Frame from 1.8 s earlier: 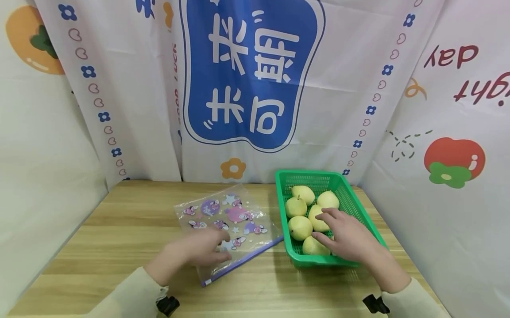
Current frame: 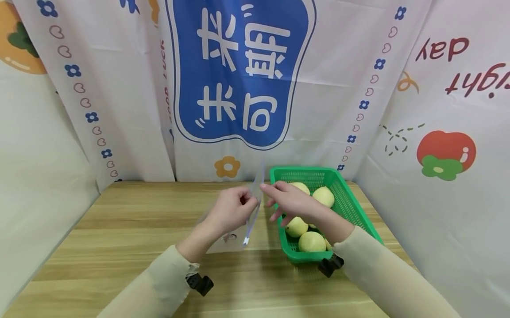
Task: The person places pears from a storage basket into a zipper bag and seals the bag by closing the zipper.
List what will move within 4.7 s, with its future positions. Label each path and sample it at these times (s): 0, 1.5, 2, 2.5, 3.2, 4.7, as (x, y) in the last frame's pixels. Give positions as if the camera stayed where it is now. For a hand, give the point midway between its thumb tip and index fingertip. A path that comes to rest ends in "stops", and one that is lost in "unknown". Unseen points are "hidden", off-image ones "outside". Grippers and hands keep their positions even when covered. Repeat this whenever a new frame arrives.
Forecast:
clear zipper bag with purple cartoon print: (237, 225) (228, 212) (230, 214) (231, 215) stops
pale yellow pear: (313, 217) (313, 217) (313, 217) (313, 217) (316, 215) (262, 171)
left hand: (244, 204) (225, 180) (226, 172) (231, 176) (231, 177) (236, 172)
right hand: (256, 192) (262, 199) (266, 193) (285, 180) (302, 211) (254, 167)

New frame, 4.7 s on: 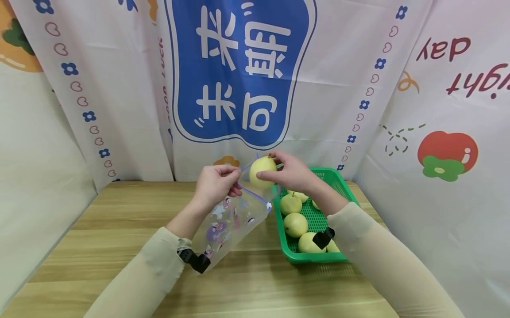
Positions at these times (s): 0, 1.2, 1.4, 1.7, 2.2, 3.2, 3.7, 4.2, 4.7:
pale yellow pear: (263, 172) (232, 226) stops
pale yellow pear: (291, 205) (291, 205) (291, 205) (291, 205) (291, 205) (293, 205) (302, 178) (291, 152) (271, 183)
left hand: (235, 172) (238, 176) (236, 176) (232, 175) (226, 175) (226, 177) (227, 177) (229, 177) (235, 178)
right hand: (254, 167) (277, 175) (288, 172) (297, 175) (287, 189) (292, 193) (307, 168) (301, 145) (275, 169)

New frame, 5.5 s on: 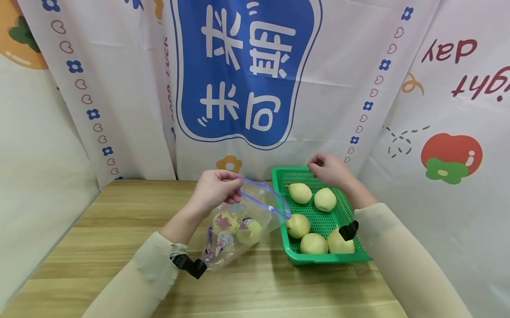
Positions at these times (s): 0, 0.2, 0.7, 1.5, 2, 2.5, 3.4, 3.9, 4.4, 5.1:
clear zipper bag with purple cartoon print: (241, 222) (241, 222) (241, 221) (239, 221) (240, 221) (239, 220) (232, 216) stops
pale yellow pear: (226, 224) (226, 225) (226, 223) (224, 224) (224, 224) (224, 223) (221, 220) (218, 215) stops
pale yellow pear: (249, 231) (250, 232) (249, 231) (248, 231) (248, 231) (247, 231) (242, 228) (232, 233) stops
pale yellow pear: (325, 200) (325, 200) (325, 200) (323, 208) (321, 191) (304, 164) (248, 188) (243, 210) stops
left hand: (237, 182) (236, 184) (235, 182) (234, 182) (234, 181) (234, 180) (223, 165) stops
right hand: (301, 167) (309, 169) (316, 174) (306, 204) (305, 187) (290, 160) (249, 180) (274, 166) (292, 168) (291, 186)

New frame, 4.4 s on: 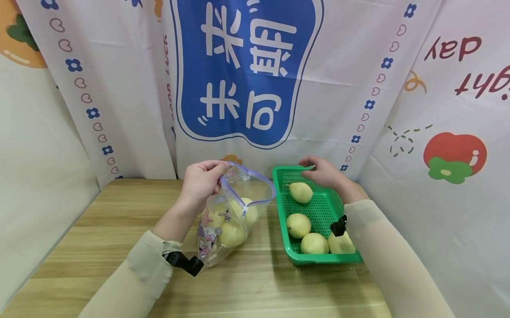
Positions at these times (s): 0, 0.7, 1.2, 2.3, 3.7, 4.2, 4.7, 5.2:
pale yellow pear: (233, 233) (233, 234) (233, 234) (234, 234) (221, 236) (221, 240) stops
pale yellow pear: (245, 211) (245, 211) (245, 212) (247, 213) (236, 217) stops
pale yellow pear: (300, 193) (300, 192) (301, 201) (307, 156) (214, 208) (211, 213) stops
left hand: (223, 166) (223, 167) (223, 167) (227, 168) (210, 159) stops
right hand: (293, 168) (292, 185) (291, 195) (297, 153) (249, 164) (272, 168) (280, 188) (283, 217)

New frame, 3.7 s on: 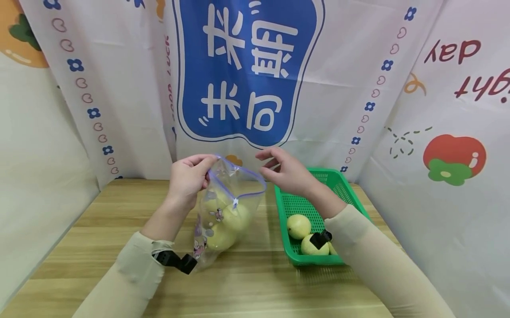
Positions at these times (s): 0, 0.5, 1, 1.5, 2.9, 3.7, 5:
pale yellow pear: (215, 208) (213, 214) (212, 214) (213, 215) (216, 215) (214, 215) (209, 218)
pale yellow pear: (299, 226) (299, 226) (299, 226) (299, 228) (276, 167) (233, 183) (229, 196)
right hand: (250, 164) (273, 169) (281, 189) (283, 218) (267, 165) (231, 177) (315, 224)

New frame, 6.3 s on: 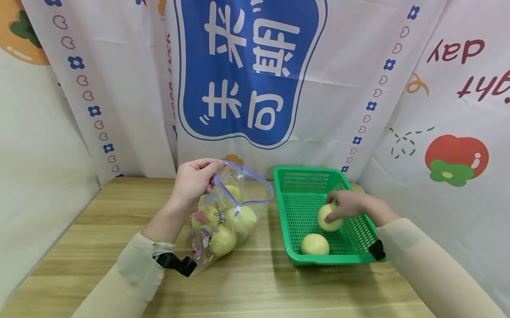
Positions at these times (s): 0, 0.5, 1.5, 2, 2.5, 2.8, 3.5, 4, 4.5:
pale yellow pear: (330, 217) (295, 169) (220, 215) stops
pale yellow pear: (315, 245) (315, 245) (315, 245) (315, 245) (315, 245) (315, 245) (315, 245) (315, 239) (305, 195)
right hand: (319, 212) (288, 165) (242, 169) (277, 171) (289, 195) (294, 213) (303, 242) (300, 232) (296, 190)

